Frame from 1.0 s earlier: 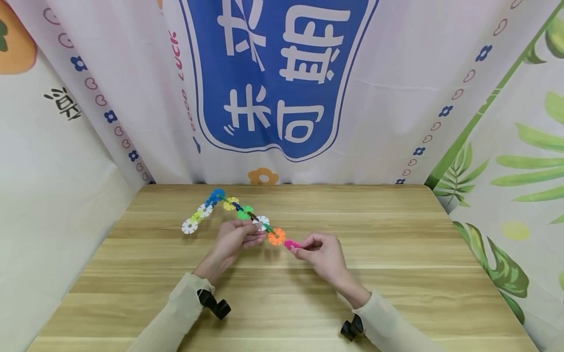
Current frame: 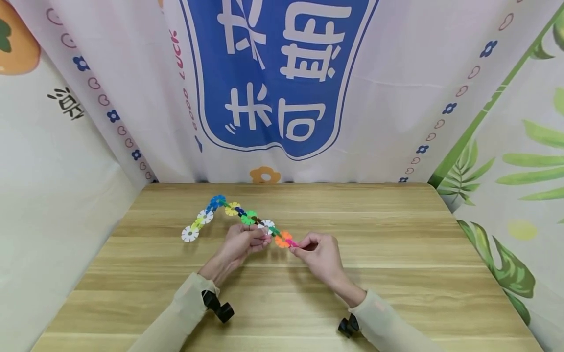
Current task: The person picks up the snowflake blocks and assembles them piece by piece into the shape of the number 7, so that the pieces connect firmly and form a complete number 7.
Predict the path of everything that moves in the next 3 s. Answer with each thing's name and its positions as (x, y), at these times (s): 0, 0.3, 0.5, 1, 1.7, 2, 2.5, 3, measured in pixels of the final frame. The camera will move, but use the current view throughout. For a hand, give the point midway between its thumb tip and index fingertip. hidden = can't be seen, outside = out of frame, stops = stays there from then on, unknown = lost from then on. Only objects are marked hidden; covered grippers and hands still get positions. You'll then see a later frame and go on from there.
multicolored snowflake block chain: (249, 217) (258, 219) (266, 223) (283, 235) (293, 241) (301, 242) (310, 249) (312, 249)
pink snowflake block: (293, 243) (292, 257) (295, 269) (301, 297) (304, 307) (311, 309) (318, 316) (316, 312)
left hand: (259, 232) (262, 236) (267, 241) (280, 258) (288, 262) (269, 238) (255, 217) (261, 215)
right hand: (286, 251) (285, 261) (289, 247) (284, 234) (290, 238) (298, 240) (306, 248) (309, 249)

